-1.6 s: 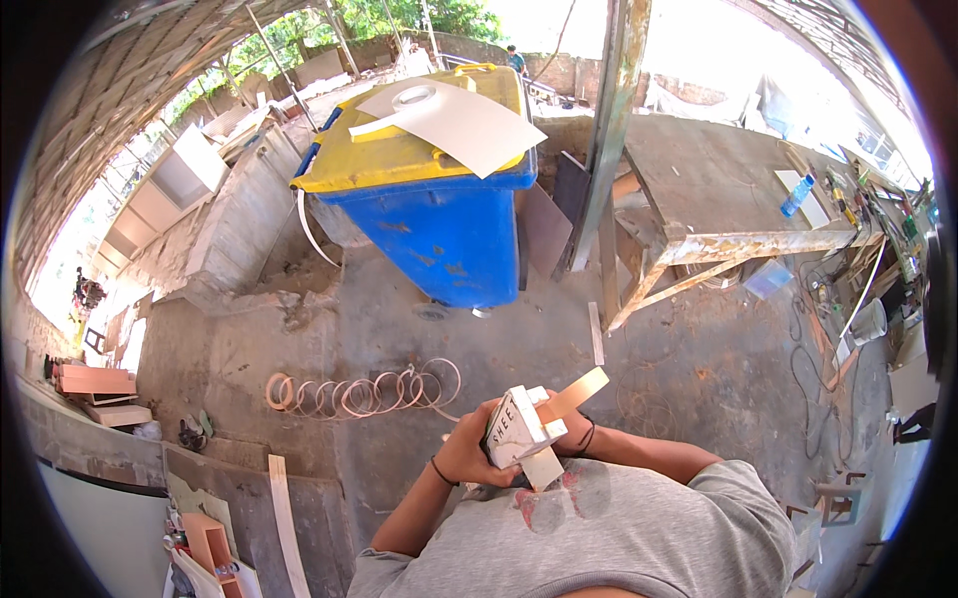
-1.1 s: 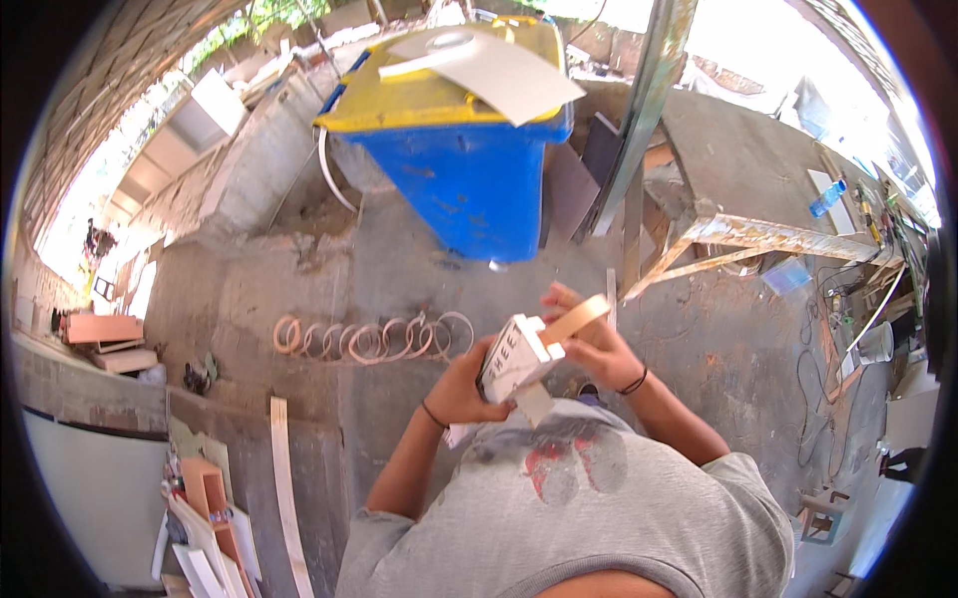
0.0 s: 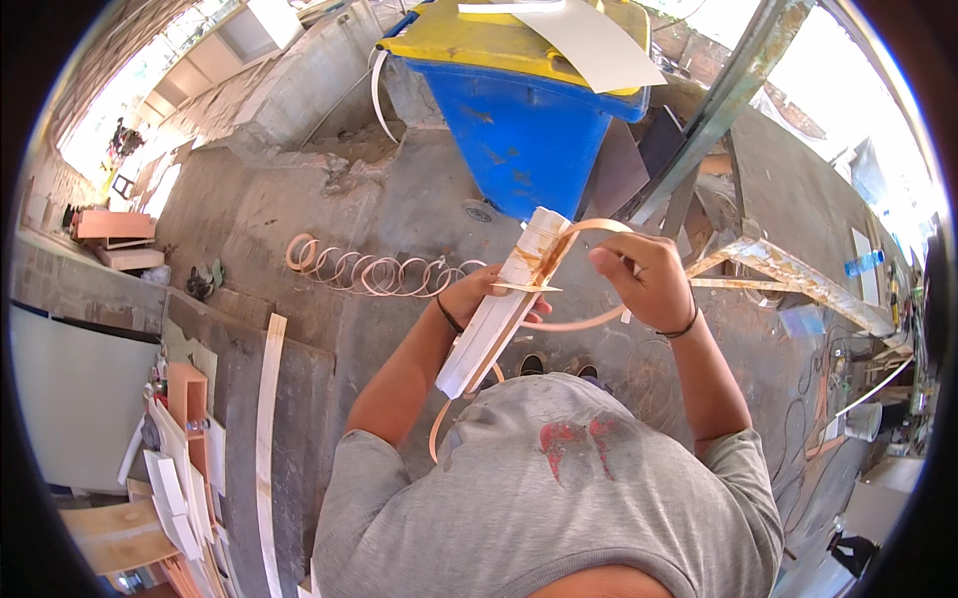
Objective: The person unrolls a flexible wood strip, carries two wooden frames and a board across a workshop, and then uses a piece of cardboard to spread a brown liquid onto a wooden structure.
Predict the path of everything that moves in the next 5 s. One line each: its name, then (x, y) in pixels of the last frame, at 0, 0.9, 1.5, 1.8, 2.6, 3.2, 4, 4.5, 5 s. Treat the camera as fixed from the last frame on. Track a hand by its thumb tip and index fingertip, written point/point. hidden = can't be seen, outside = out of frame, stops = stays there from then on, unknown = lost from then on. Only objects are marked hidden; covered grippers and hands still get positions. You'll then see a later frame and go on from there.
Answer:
white wooden strip-guide jig: (504, 303) (538, 333) (467, 315) (486, 296) (481, 268) (283, 339) (220, 369) (374, 361) (271, 476)
roll of flexible wood edging strip: (599, 226) (591, 312) (535, 308) (525, 316) (517, 395) (620, 380) (543, 272) (471, 350) (443, 385)
left hand: (515, 285)/(545, 274) (490, 315)/(505, 338) (468, 291)/(475, 300) (438, 276)/(488, 255) (398, 237)/(444, 222) (221, 353)/(239, 319) (164, 416)/(167, 369) (278, 391)/(317, 331) (231, 524)/(222, 482)
right hand: (600, 253)/(601, 243) (607, 308)/(623, 315) (548, 321)/(561, 339) (541, 329)/(553, 345) (552, 338)/(552, 355) (784, 374)/(789, 386) (818, 249)/(816, 254) (512, 378)/(515, 365) (601, 319)/(611, 301)

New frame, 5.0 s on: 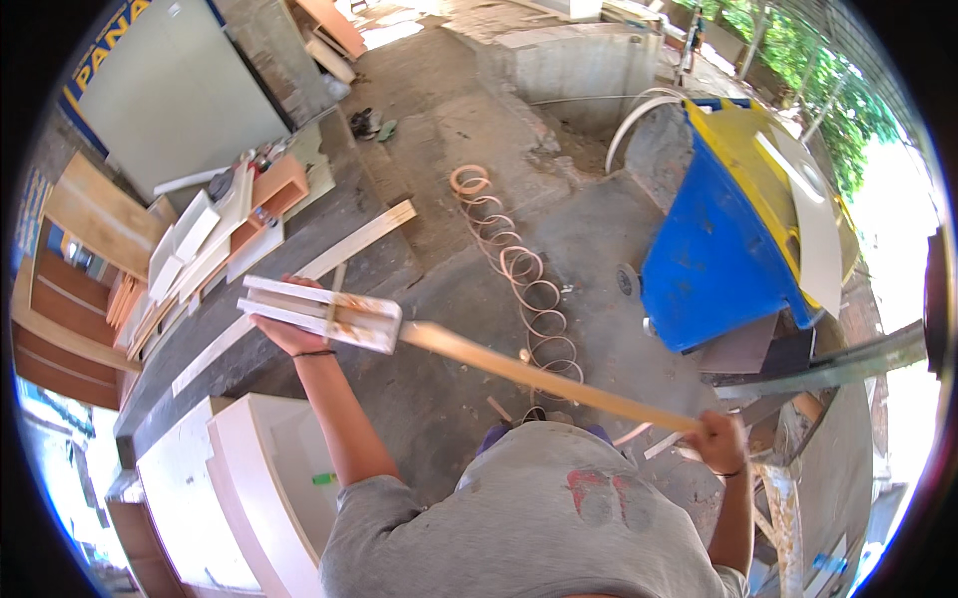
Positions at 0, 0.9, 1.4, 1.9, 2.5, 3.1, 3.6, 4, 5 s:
white wooden strip-guide jig: (322, 314) (672, 233) (739, 143) (695, 105) (695, 105) hidden hidden hidden hidden
roll of flexible wood edging strip: (546, 383) (511, 258) (511, 258) (511, 258) (511, 258) (511, 258) (511, 258) (455, 205) (414, 212)
left hand: (246, 315)/(279, 278) (596, 206)/(634, 214) (397, 383)/(423, 391) (359, 372)/(368, 387) (391, 232)/(394, 240) (413, 134)/(412, 141) (450, 179)/(443, 178) (457, 183)/(452, 178) (399, 140)/(412, 139)
right hand: (686, 435)/(701, 429) (681, 295)/(654, 304) (749, 152)/(741, 152) (708, 208)/(720, 205) (551, 314)/(552, 317) (485, 260)/(488, 265) (428, 217)/(435, 223) (419, 202)/(426, 204) (391, 144)/(404, 147)

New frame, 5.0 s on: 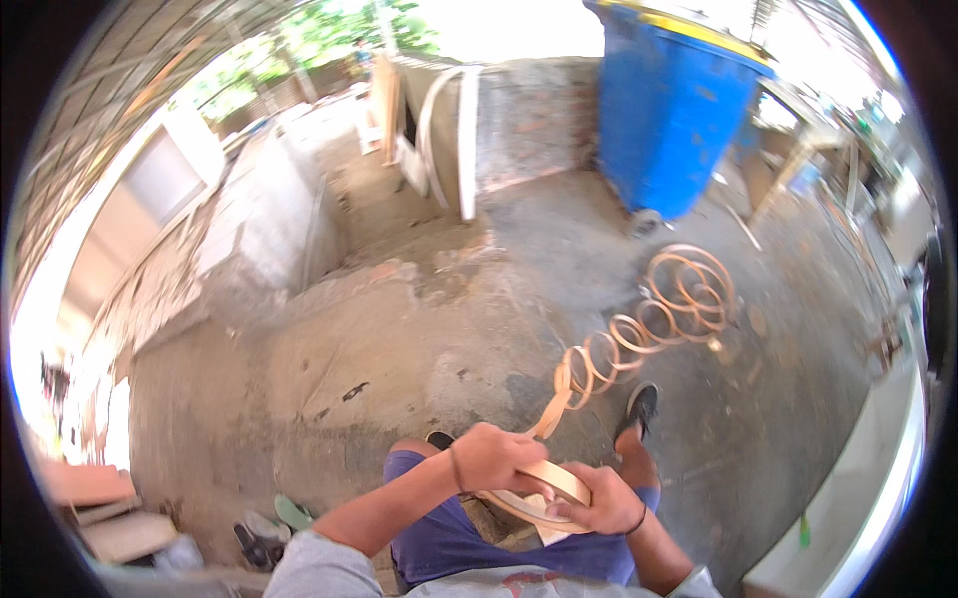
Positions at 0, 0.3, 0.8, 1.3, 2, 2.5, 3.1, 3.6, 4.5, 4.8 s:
roll of flexible wood edging strip: (536, 493) (541, 496) (546, 498) (551, 443) (564, 441) (563, 473) (572, 504) (639, 482) (674, 408) (600, 435)
left hand: (542, 490)/(536, 457) (462, 502)/(491, 485) (514, 559)/(500, 522) (369, 479)/(432, 482) (401, 497)/(469, 493) (503, 548)/(495, 487) (488, 597)/(485, 531) (464, 573)/(484, 527) (460, 522)/(495, 515) (550, 592)/(522, 560)
right hand: (553, 510)/(553, 477) (610, 576)/(600, 540) outside/(562, 573) outside/(577, 584) (650, 594)/(629, 548) (613, 577)/(607, 549) outside outside/(658, 591) (697, 544)/(701, 498) (596, 580)/(612, 527)

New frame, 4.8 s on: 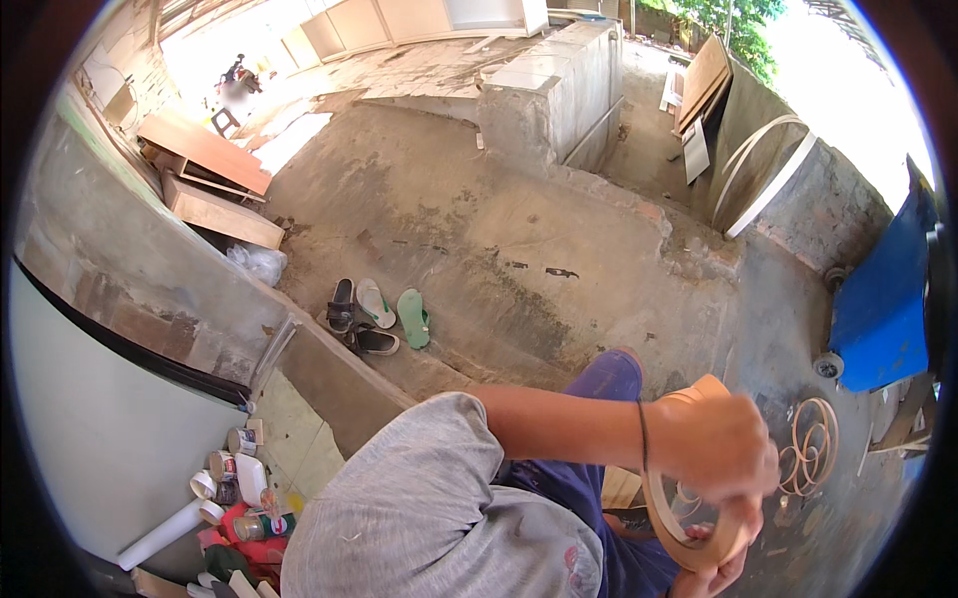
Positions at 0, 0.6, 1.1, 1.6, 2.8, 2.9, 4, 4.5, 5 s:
roll of flexible wood edging strip: (696, 475) (742, 478) (717, 487) (682, 455) (697, 487) (692, 489) (675, 494) (686, 481) (693, 479)
left hand: (745, 513)/(741, 478) (734, 369)/(723, 405) (720, 403)/(710, 409) (731, 514)/(729, 470) (726, 419)/(708, 418) (732, 443)/(713, 424) (724, 497)/(721, 442) (719, 343)/(718, 386) (707, 390)/(705, 396)
right hand: (714, 547)/(739, 519) (716, 551)/(736, 518) (711, 542)/(732, 508) (692, 542)/(717, 508) (671, 560)/(691, 526) (664, 555)/(684, 521) (648, 537)/(667, 516) (598, 558)/(620, 530) (679, 549)/(697, 533)

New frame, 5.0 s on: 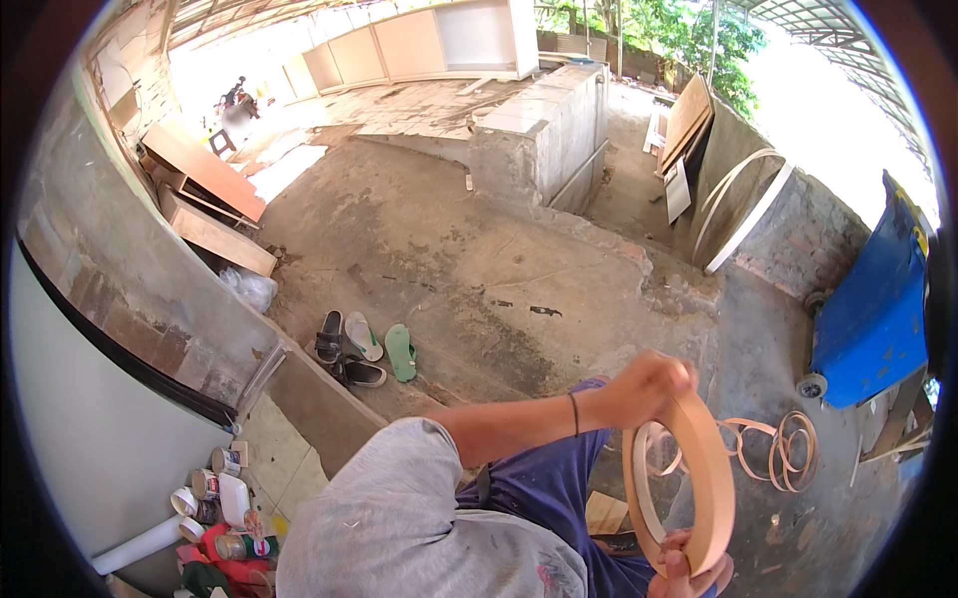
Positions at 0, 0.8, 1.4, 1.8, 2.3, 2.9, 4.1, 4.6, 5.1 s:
roll of flexible wood edging strip: (678, 483) (679, 483) (664, 479) (715, 490) (670, 477) (723, 494) (646, 497) (671, 490) (677, 492)
left hand: (684, 397)/(683, 407) (683, 411)/(673, 415) (702, 511)/(703, 478) (664, 384)/(684, 417) (679, 513)/(716, 466) (645, 373)/(644, 358) (670, 430)/(656, 428) (640, 426)/(640, 392) (632, 434)/(639, 413)
right hand: (671, 551)/(687, 535) (667, 555)/(694, 526) (651, 554)/(681, 507) (693, 569)/(715, 530) (666, 542)/(678, 523) (694, 530)/(711, 521) (687, 549)/(659, 531) (701, 555)/(681, 528) (685, 551)/(673, 535)

